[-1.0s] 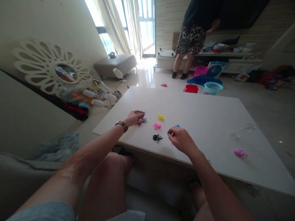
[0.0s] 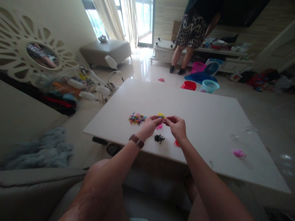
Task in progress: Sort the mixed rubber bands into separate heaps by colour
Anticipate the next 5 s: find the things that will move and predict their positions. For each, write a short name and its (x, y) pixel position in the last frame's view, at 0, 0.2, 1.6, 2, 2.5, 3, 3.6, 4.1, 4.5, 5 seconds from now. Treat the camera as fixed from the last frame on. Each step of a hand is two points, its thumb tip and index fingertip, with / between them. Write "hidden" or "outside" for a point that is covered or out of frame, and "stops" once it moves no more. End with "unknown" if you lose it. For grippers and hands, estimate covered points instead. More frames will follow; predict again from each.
black rubber band: hidden (155, 113) (162, 127) (160, 137) hidden hidden hidden hidden hidden hidden
blue rubber band: (163, 117) (154, 112) (159, 118) (160, 118) (162, 120) (161, 122) (163, 122) (163, 124) (164, 122) (178, 122)
left hand: (163, 118)/(161, 117) (155, 114)/(154, 113) (160, 118)/(158, 117) (159, 118)/(158, 117) (162, 120)/(161, 118) (164, 125)/(163, 122) (166, 124)/(164, 122) (166, 125)/(162, 124) (165, 122)/(161, 122) (163, 120)/(160, 120)
right hand: (164, 117)/(165, 119) (163, 117)/(164, 118) (162, 127)/(162, 127) (161, 137)/(159, 137) (163, 123)/(163, 125) (162, 123)/(162, 123) (163, 123)/(162, 121) (164, 124)/(162, 124) (165, 122)/(165, 121) (180, 123)/(179, 123)

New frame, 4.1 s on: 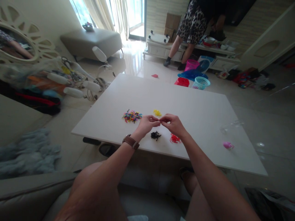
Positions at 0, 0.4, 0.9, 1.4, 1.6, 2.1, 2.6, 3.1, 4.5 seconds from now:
blue rubber band: (159, 121) (161, 119) (174, 119) hidden hidden hidden hidden hidden hidden
left hand: (163, 122)/(158, 121) (162, 119)/(158, 119) (160, 117)/(156, 117) (160, 118)/(157, 117) (162, 119)/(160, 119) (165, 123)/(163, 122) (165, 124)/(162, 123) (162, 117)/(158, 116) (160, 129)/(159, 127)
right hand: (161, 121)/(158, 122) (162, 119)/(162, 118) (175, 120)/(174, 119) (179, 120)/(178, 119) (170, 118)/(170, 119) (163, 126)/(164, 124) (164, 125)/(164, 123) (169, 126)/(168, 125) (173, 132)/(171, 132)

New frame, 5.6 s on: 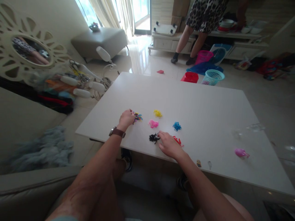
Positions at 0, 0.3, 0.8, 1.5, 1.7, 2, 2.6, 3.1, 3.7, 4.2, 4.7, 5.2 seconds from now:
blue rubber band: hidden hidden hidden hidden hidden hidden hidden hidden (157, 118) (176, 119) (178, 124) hidden
left hand: (134, 115)/(133, 113) (133, 119)/(133, 117) (133, 122)/(135, 121) (134, 117)/(134, 116) (134, 115)/(134, 115) (134, 115)/(135, 115) (137, 118)/(137, 118) (136, 115)/(137, 113) (156, 119)/(156, 119) (170, 124)/(169, 123) stops
right hand: (161, 143)/(157, 138) (158, 143)/(155, 139) (161, 139)/(159, 137) (162, 139)/(160, 138) (162, 140)/(160, 139) (162, 140)/(160, 139) (162, 141)/(160, 140) (162, 141)/(160, 140) (165, 130)/(164, 128) (178, 121)/(176, 121) (179, 124)/(178, 125) (167, 123)/(167, 123)

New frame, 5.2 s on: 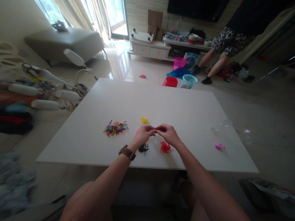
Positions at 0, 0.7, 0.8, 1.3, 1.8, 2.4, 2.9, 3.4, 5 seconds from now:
blue rubber band: hidden (157, 132) (157, 134) (157, 132) (169, 125) (168, 128) hidden hidden hidden
left hand: (157, 130)/(157, 131) (159, 133)/(158, 133) (159, 132)/(157, 133) (159, 133)/(156, 131) (158, 133)/(156, 132) (157, 130)/(156, 130) (158, 132)/(158, 132) (157, 131)/(156, 127) (124, 132)/(124, 129)
right hand: (155, 131)/(155, 131) (158, 133)/(157, 131) (158, 133)/(157, 132) (157, 132)/(157, 132) (171, 127)/(171, 127) (168, 129)/(167, 130) (159, 132)/(157, 133) (161, 130)/(160, 127) (160, 135)/(158, 136)

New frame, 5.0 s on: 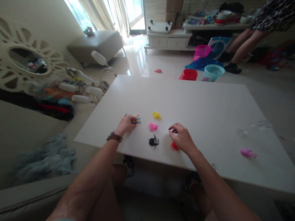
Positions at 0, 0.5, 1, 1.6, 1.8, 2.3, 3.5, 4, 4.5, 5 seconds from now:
left hand: (137, 125)/(137, 122) (132, 117)/(133, 118) (128, 117)/(130, 117) (130, 120)/(130, 119) (131, 123)/(131, 120) (134, 119)/(132, 121) (134, 118)/(134, 117) (150, 119)/(149, 118) (167, 125)/(166, 123) (151, 124)/(152, 123)
right hand: (171, 131)/(169, 132) (168, 133)/(167, 134) (167, 133)/(166, 135) (166, 135)/(165, 136) (165, 136)/(164, 137) (165, 136)/(164, 138) (164, 137)/(163, 139) (163, 134)/(162, 134) (169, 125)/(168, 127) (171, 127)/(170, 125)

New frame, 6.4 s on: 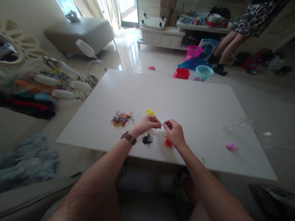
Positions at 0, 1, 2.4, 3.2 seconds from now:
blue rubber band: (162, 125) (169, 126) (173, 123) (171, 124)
left hand: (163, 125)/(160, 124) (166, 125)/(165, 125) (130, 121)/(132, 118) (131, 118)/(133, 119)
right hand: (164, 124)/(164, 126) (169, 127)/(167, 124) (175, 125)/(174, 123) (172, 124)/(172, 125)

